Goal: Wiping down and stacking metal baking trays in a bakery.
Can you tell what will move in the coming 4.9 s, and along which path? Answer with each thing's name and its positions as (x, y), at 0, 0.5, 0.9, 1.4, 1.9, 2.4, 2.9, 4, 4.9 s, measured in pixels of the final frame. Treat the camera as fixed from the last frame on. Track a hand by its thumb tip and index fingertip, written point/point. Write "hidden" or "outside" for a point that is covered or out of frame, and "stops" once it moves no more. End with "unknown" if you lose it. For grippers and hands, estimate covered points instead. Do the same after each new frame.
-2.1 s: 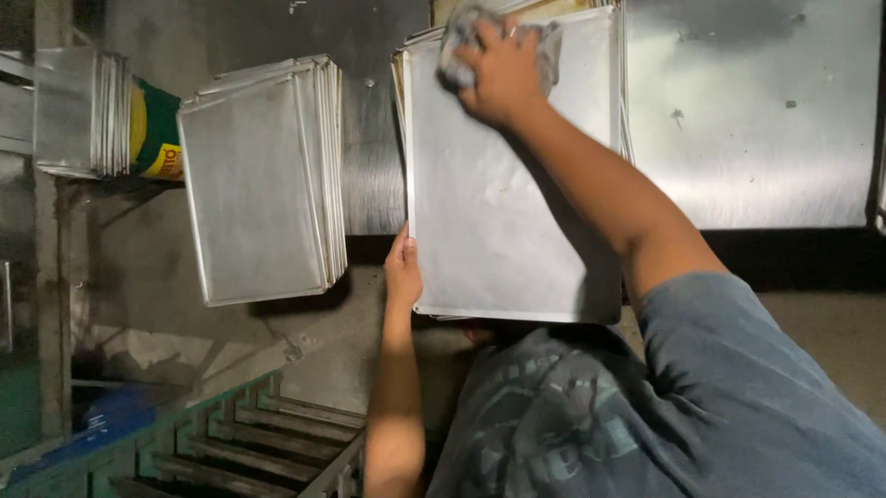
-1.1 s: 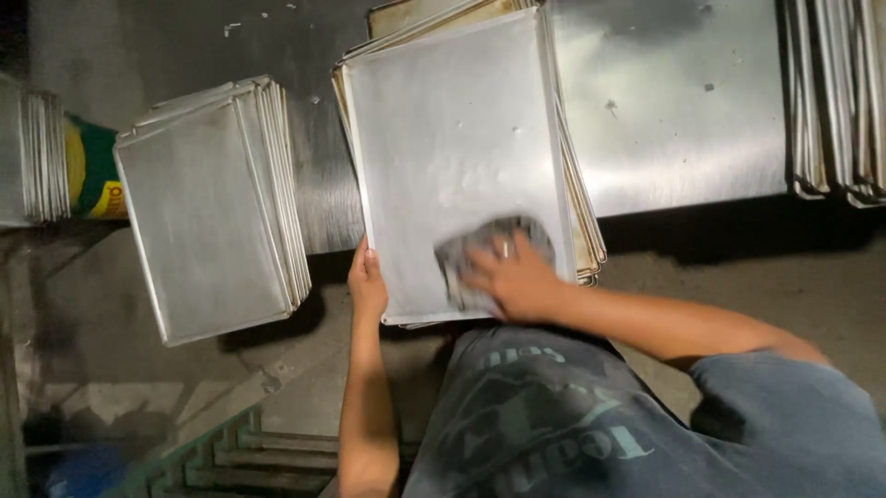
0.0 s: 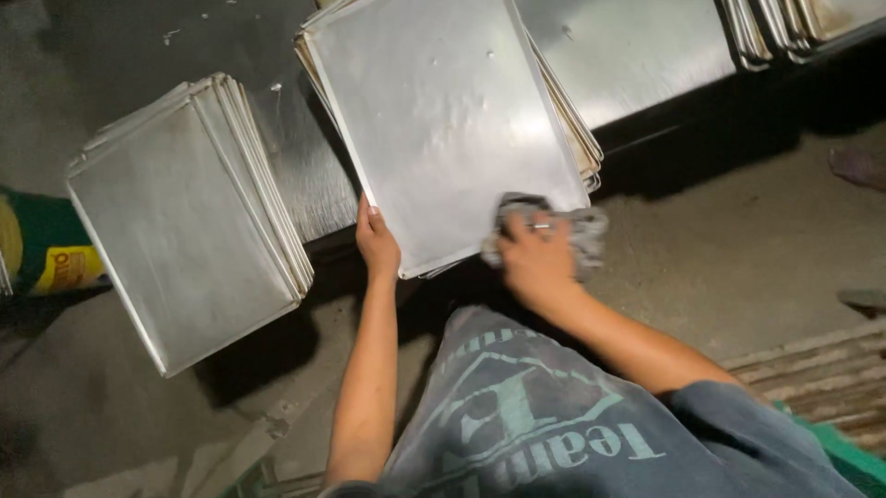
gray cleaning rag: (545, 232) (553, 221) (430, 235) (356, 31) outside (454, 215) (398, 17) (529, 143) (526, 184)
dented silver baking tray: (446, 122) (442, 128) (443, 131) (446, 141) (444, 145) (437, 124) (428, 141) (249, 195) (227, 249)
left hand: (373, 208)/(367, 190) (374, 205)/(367, 184) (366, 214)/(362, 193) (369, 232)/(369, 233) (364, 230)/(368, 237) (363, 223)/(377, 233) (363, 232)/(375, 237) (217, 302)/(202, 286) (154, 330)/(146, 316)
right hand: (506, 266)/(505, 247) (530, 252)/(515, 228) (408, 266)/(397, 253) (330, 51)/(334, 48) (461, 18)/outside (451, 258)/(421, 229) (379, 66)/(364, 33) (513, 166)/(519, 137) (316, 290)/(312, 254)

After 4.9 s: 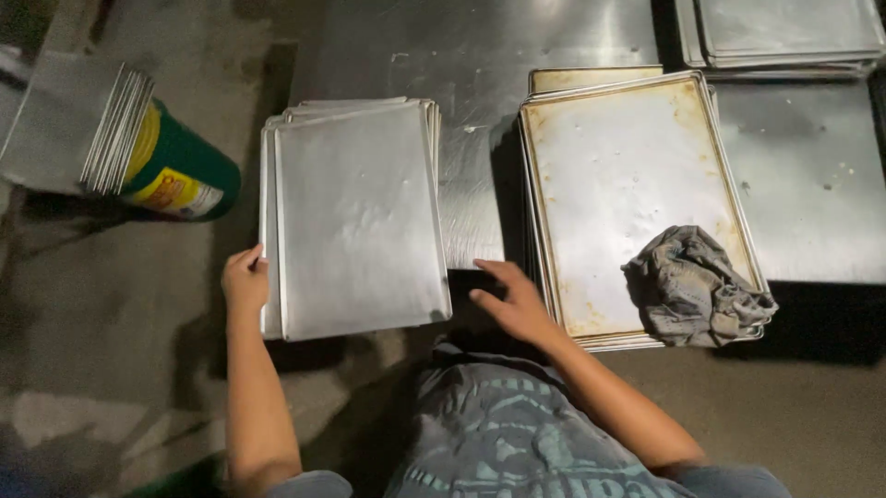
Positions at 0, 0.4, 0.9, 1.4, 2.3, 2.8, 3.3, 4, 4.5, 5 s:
gray cleaning rag: (699, 286) (699, 286) (699, 286) (699, 286) (699, 286) (726, 280) (722, 291) (725, 290) (722, 266) (669, 272)
dented silver baking tray: (360, 221) (363, 212) (367, 212) (379, 214) (369, 195) stops
baking tray with brown-stained edges: (640, 208) (640, 208) (640, 208) (640, 208) (640, 208) (640, 208) (651, 222) (654, 218) (632, 220) (632, 214)
stack of silver baking trays: (352, 221) (361, 216) (371, 221) (381, 221) (366, 199) stops
left hand: (263, 259)/(261, 244) (278, 224)/(296, 227) (299, 165)/(309, 165) (318, 158)/(288, 131) (460, 169)/(455, 132) (560, 255)/(541, 232) (554, 242)/(532, 215) (552, 239)/(534, 213) (538, 235)/(526, 211) (537, 232)/(526, 203)
right hand: (478, 292)/(483, 261) (411, 276)/(444, 268) (430, 194)/(466, 197) (478, 303)/(500, 301) (583, 318)/(606, 300) (667, 288)/(724, 243) (657, 306)/(714, 260) (663, 305)/(716, 256) (706, 275)/(709, 233) (631, 297)/(645, 244)

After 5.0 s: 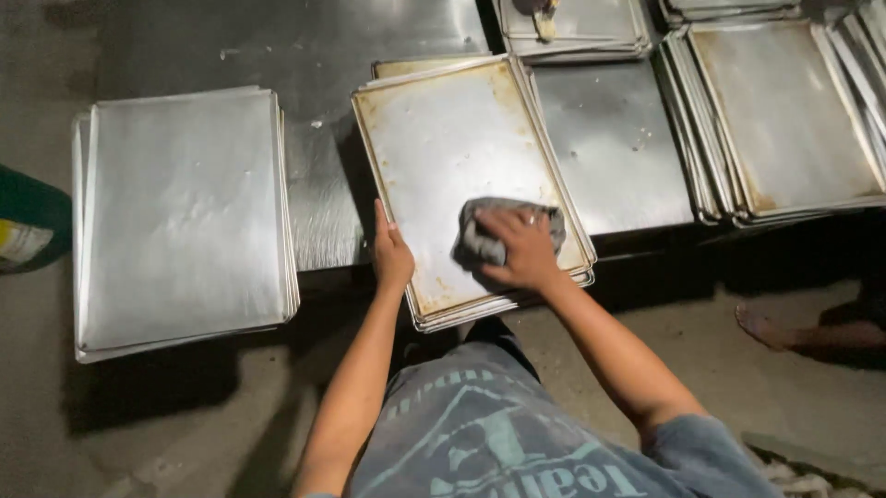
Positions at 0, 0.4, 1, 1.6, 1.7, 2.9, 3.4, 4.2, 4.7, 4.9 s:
gray cleaning rag: (508, 232) (447, 119) (456, 276) (412, 190) (438, 234) (481, 136) (530, 179) (478, 295) (380, 128) (386, 123)
baking tray with brown-stained edges: (468, 187) (456, 174) (458, 163) (459, 162) (464, 160) (482, 160) (465, 162) (475, 171) (480, 162) (485, 159)
right hand: (485, 263)/(483, 212) (432, 139)/(418, 104) (446, 293)/(416, 258) (406, 209)/(386, 176) (434, 253)/(411, 223) (480, 149)/(470, 119) (520, 185)/(508, 161) (465, 318)/(452, 292) (364, 130)/(356, 116) (371, 118)/(364, 108)

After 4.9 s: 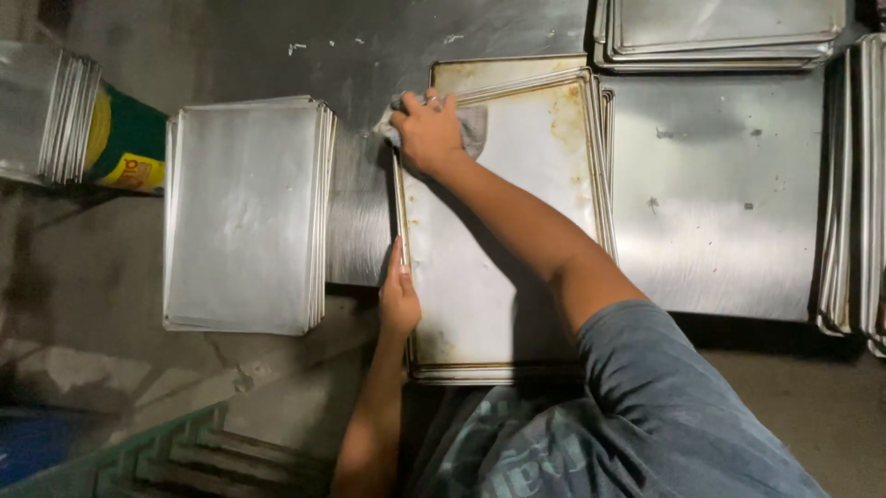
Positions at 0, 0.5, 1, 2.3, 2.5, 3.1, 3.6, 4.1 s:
gray cleaning rag: (435, 126) (600, 90) (506, 319) (455, 153) (466, 99) (512, 180) (574, 191) (593, 365)
baking tray with brown-stained edges: (501, 224) (501, 225) (496, 207) (500, 210) (492, 209) (482, 213) (479, 206) (475, 213)
left hand: (403, 267)/(397, 237) (403, 265)/(397, 232) (405, 249)/(397, 221) (405, 253)/(399, 231) (398, 252)/(395, 234) (389, 248)/(381, 224) (384, 244)/(381, 223) (433, 262)/(415, 227)
right hand: (404, 136)/(399, 123) (554, 95)/(559, 75) (492, 349)/(470, 317) (442, 187)/(421, 153) (427, 141)/(427, 95) (499, 206)/(482, 182) (539, 221)/(536, 187) (587, 375)/(600, 343)

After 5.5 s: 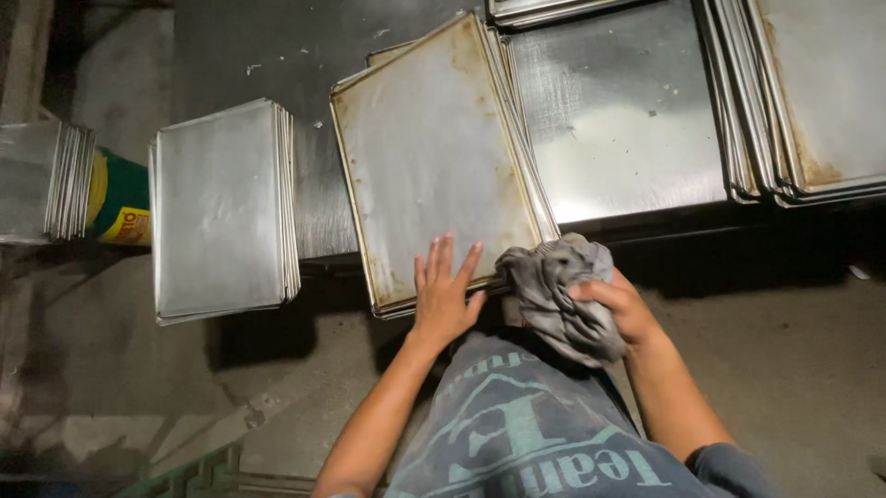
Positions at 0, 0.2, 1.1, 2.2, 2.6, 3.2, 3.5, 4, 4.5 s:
gray cleaning rag: (561, 296) (561, 295) (530, 180) (390, 152) (385, 162) (390, 94) (401, 129) (446, 162) (457, 191)
baking tray with brown-stained edges: (436, 166) (394, 150) (412, 202) (438, 165) (438, 163) (446, 172) (448, 168) (449, 174) (448, 177)
left hand: (486, 293)/(481, 244) (406, 277)/(416, 230) (370, 307)/(367, 298) (360, 219)/(351, 196) stops
right hand: (577, 290)/(551, 255) (599, 291)/(550, 243) (552, 168)/(533, 138) (379, 177)/(360, 150) (374, 193)/(357, 164) (380, 131)/(361, 104) (387, 172)/(372, 135) (437, 193)/(418, 172) (444, 224)/(425, 188)

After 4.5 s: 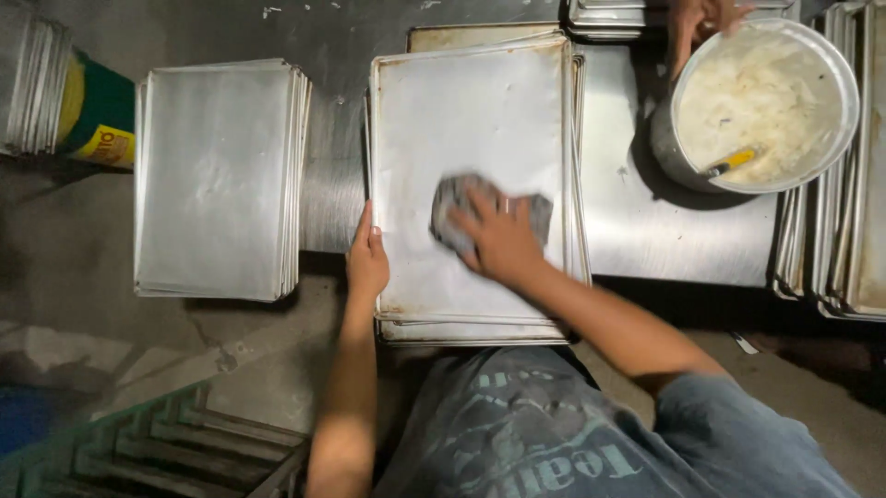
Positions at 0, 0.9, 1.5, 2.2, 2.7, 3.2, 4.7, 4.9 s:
gray cleaning rag: (487, 219) (570, 255) (548, 266) (545, 258) (514, 191) (446, 283) (453, 257) (474, 276)
baking tray with brown-stained edges: (473, 183) (472, 169) (391, 189) (229, 189) (201, 194) stops
smooth silver baking tray: hidden hidden (402, 237) (402, 237) (390, 238) (403, 203) (431, 183) (435, 179)
left hand: (375, 230)/(367, 203) (376, 224)/(367, 210) (294, 241)/(287, 230) (138, 239)/(132, 218) (376, 228)/(358, 200) (384, 225)/(377, 194) (377, 228)/(373, 200) (376, 227)/(374, 200)
right hand: (467, 252)/(453, 211) (542, 256)/(537, 235) (531, 275)/(551, 250) (519, 266)/(529, 237) (501, 213)/(512, 171) (429, 307)/(403, 276) (433, 285)/(419, 254) (467, 311)/(441, 283)

